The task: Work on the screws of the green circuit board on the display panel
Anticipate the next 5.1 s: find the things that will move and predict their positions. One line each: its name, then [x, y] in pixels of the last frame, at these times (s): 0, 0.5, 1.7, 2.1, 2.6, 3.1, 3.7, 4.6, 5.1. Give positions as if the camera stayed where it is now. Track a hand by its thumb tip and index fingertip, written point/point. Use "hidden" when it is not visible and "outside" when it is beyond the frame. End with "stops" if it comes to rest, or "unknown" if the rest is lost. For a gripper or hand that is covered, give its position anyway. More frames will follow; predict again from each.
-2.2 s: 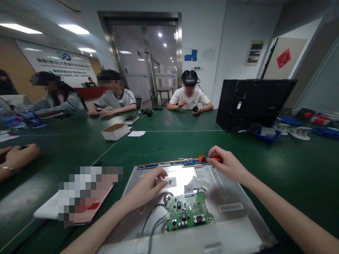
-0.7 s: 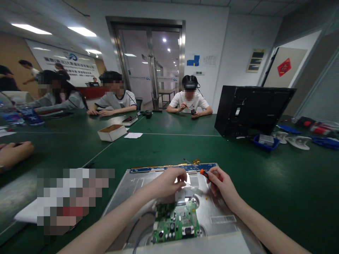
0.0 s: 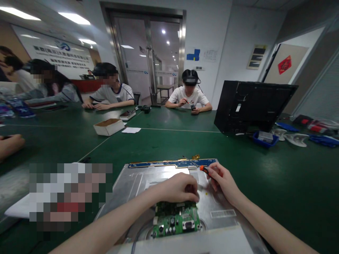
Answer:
orange and black screwdriver: [202, 169] [202, 170] [210, 160] [213, 176] [209, 181] [207, 180] [204, 180] [203, 185] [203, 187]
right hand: [206, 167]/[208, 173] [206, 168]/[209, 172] [209, 161]/[215, 150] [214, 178]/[226, 160] [211, 184]/[219, 163] [208, 184]/[213, 160] [207, 183]/[212, 163] [208, 188]/[206, 174] [207, 189]/[205, 177]

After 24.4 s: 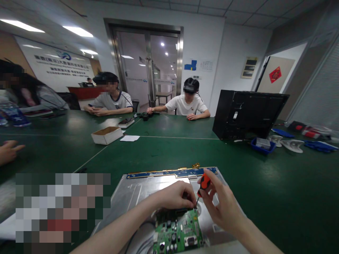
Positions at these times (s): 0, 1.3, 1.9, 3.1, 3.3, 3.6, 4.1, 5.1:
right hand: [205, 191]/[202, 170] [205, 190]/[206, 176] [204, 192]/[207, 174] [196, 187]/[199, 176] [198, 186]/[198, 176] [199, 186]/[194, 172] [201, 188]/[195, 175] [202, 187]/[201, 174]

